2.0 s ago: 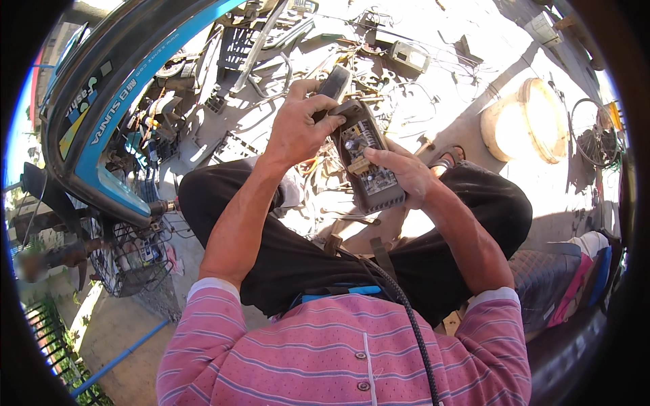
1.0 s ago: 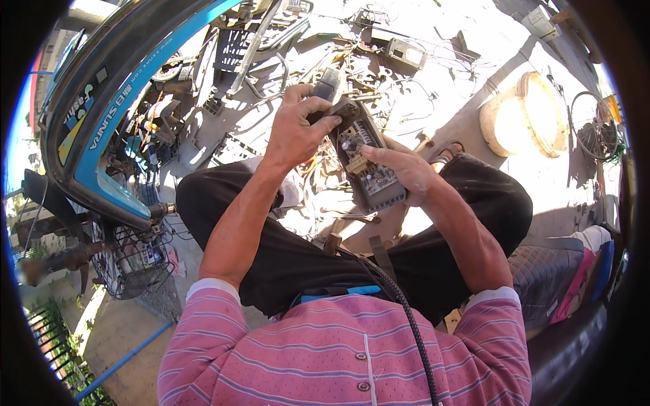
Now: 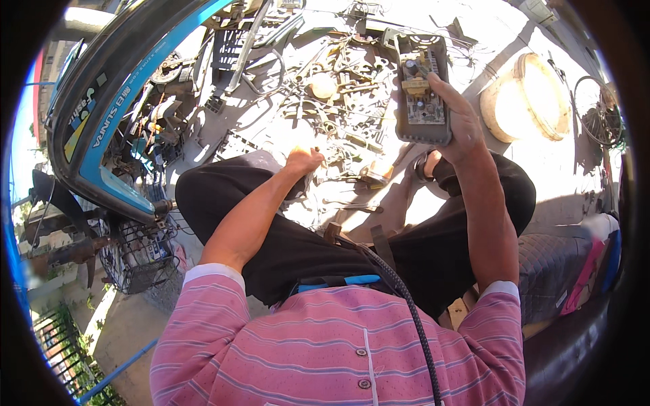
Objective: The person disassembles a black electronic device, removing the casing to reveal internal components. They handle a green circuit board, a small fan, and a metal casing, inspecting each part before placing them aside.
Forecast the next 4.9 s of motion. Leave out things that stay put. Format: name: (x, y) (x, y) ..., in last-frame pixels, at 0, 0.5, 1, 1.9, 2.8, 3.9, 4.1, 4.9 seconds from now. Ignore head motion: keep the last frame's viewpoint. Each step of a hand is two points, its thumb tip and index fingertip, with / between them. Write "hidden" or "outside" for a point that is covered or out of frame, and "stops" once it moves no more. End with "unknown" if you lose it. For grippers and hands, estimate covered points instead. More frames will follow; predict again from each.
black casing half with circuit board: (422, 89) (415, 91) (375, 101) (371, 118) (365, 118) (352, 114) (345, 108) (345, 129)
empty black casing cover: hidden (252, 121) (294, 88) (333, 109) (329, 114) (311, 114) (304, 112) (301, 120)
left hand: (315, 154)/(311, 154) (266, 124)/(262, 120) (269, 73)/(285, 51) (316, 87)/(323, 77) (340, 112)/(313, 83) (303, 108)/(310, 82) (298, 108)/(318, 87) (280, 103)/(328, 97)
right hand: (434, 77)/(408, 78) (426, 80)/(399, 78) (384, 91)/(361, 87) (370, 104)/(358, 97) (384, 95)/(355, 101) (343, 113)/(362, 84) (332, 130)/(368, 74) (364, 118)/(364, 93)

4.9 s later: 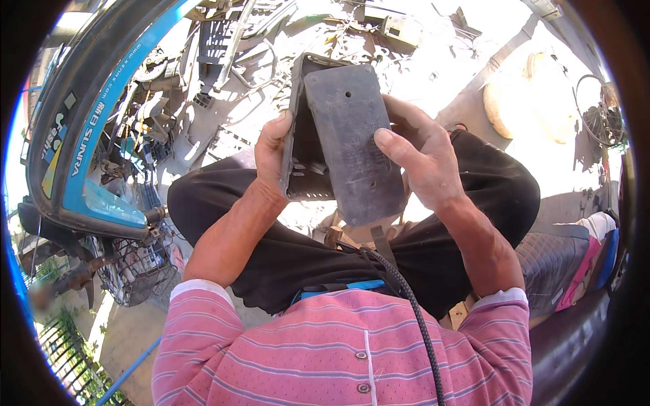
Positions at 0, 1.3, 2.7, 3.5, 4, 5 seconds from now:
black casing half with circuit board: (355, 144) (377, 148) (364, 162) (371, 160) (381, 166) (383, 171)
empty black casing cover: (305, 130) (325, 155) (310, 135) (298, 133) (313, 160) (304, 182)
left hand: (280, 111)/(335, 103) (330, 146)/(324, 151) (299, 117)/(326, 122) (297, 119)/(317, 119) (310, 127)/(322, 117) (310, 161)/(335, 164)
right hand: (380, 135)/(377, 100) (384, 123)/(372, 137) (365, 137)/(358, 146) (372, 157)/(360, 135) (385, 169)/(363, 137) (382, 171)/(366, 134)

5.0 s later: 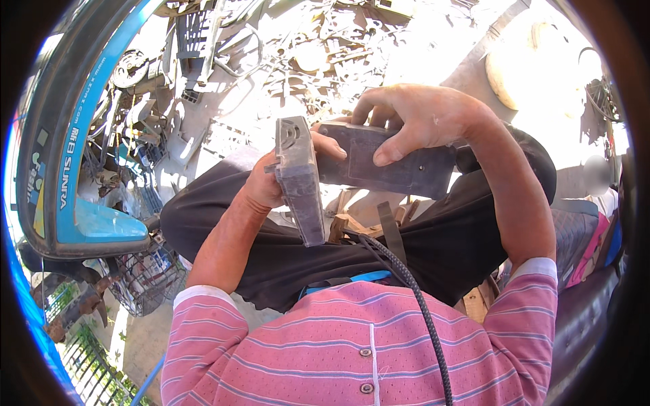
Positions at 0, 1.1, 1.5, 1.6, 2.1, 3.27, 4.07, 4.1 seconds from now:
black casing half with circuit board: (386, 160) (336, 87) (342, 103) (339, 119) (314, 169) (308, 175) stops
empty black casing cover: (300, 181) (276, 169) (290, 163) (267, 140) (281, 132) (273, 144) (267, 142) (267, 142)
left hand: (303, 158)/(332, 156) (295, 160)/(297, 129) (269, 132)/(283, 121) (250, 122)/(261, 110) (260, 100)/(290, 115) (287, 112)/(314, 115) (282, 112)/(311, 109) (284, 113)/(310, 108)
right hand: (385, 161)/(363, 118) (386, 80)/(346, 73) (375, 80)/(351, 83) (370, 89)/(347, 94) (331, 150)/(306, 148) (327, 164)/(297, 155) stops

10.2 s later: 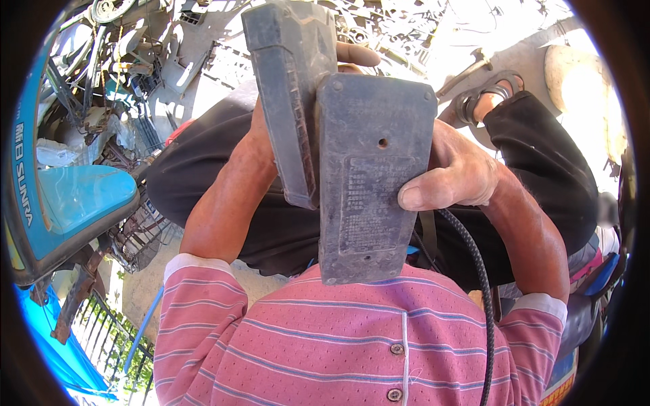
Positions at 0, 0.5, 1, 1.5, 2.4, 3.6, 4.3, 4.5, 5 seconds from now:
black casing half with circuit board: (375, 179) (376, 178) (378, 178) (399, 138) (418, 105) (418, 111) (418, 117) (418, 118) (396, 137)
empty black casing cover: (289, 101) (292, 101) (295, 100) (320, 76) (361, 110) (371, 108) (370, 109) (372, 107) (358, 144)
left hand: (315, 49)/(369, 59) (312, 49)/(369, 58) (316, 47)/(370, 59) (302, 35)/(336, 46) (381, 69)/(366, 59) (382, 72)/(386, 76) (380, 74)/(385, 75) (382, 73)/(383, 75) (382, 98)/(382, 100)
right hand: (416, 202)/(346, 138) (418, 203)/(347, 136) (416, 202)/(349, 135) (431, 148)/(382, 98) (445, 108)/(417, 71) (431, 104)/(419, 71) (431, 115)/(415, 73) (427, 117)/(416, 76) (402, 147)/(402, 118)

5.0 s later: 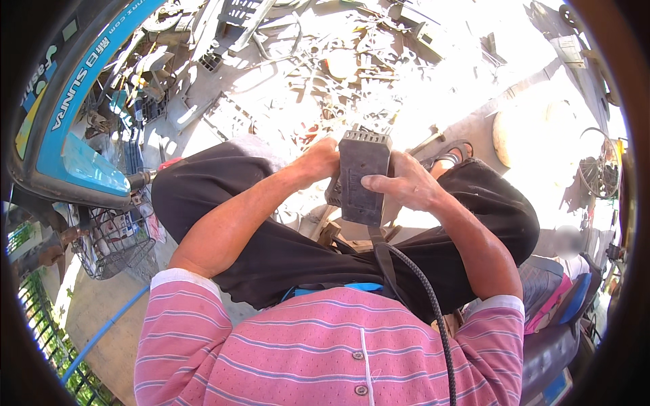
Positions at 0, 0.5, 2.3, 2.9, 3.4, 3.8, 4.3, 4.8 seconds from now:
black casing half with circuit board: (364, 178) (353, 204) (353, 213) (356, 185) (364, 185) (357, 186) (357, 204) (357, 204)
empty black casing cover: (334, 187) (315, 184) (324, 166) stops
small black fan: hidden hidden hidden (331, 132) (346, 122) (350, 112) (360, 112) (362, 158)
left hand: (354, 156)/(354, 159) (312, 174)/(306, 175) (293, 72)/(297, 70) (311, 105)/(322, 96) (337, 104)/(346, 98) (343, 105)/(350, 98) (349, 103)/(358, 101) (365, 128)/(382, 129)
right hand: (368, 181)/(369, 167) (369, 220)/(368, 193) (377, 213)/(372, 194) (369, 201)/(372, 180) (361, 183)/(372, 172) (361, 184)/(369, 174) (372, 123)/(368, 106) (364, 176)/(353, 156)

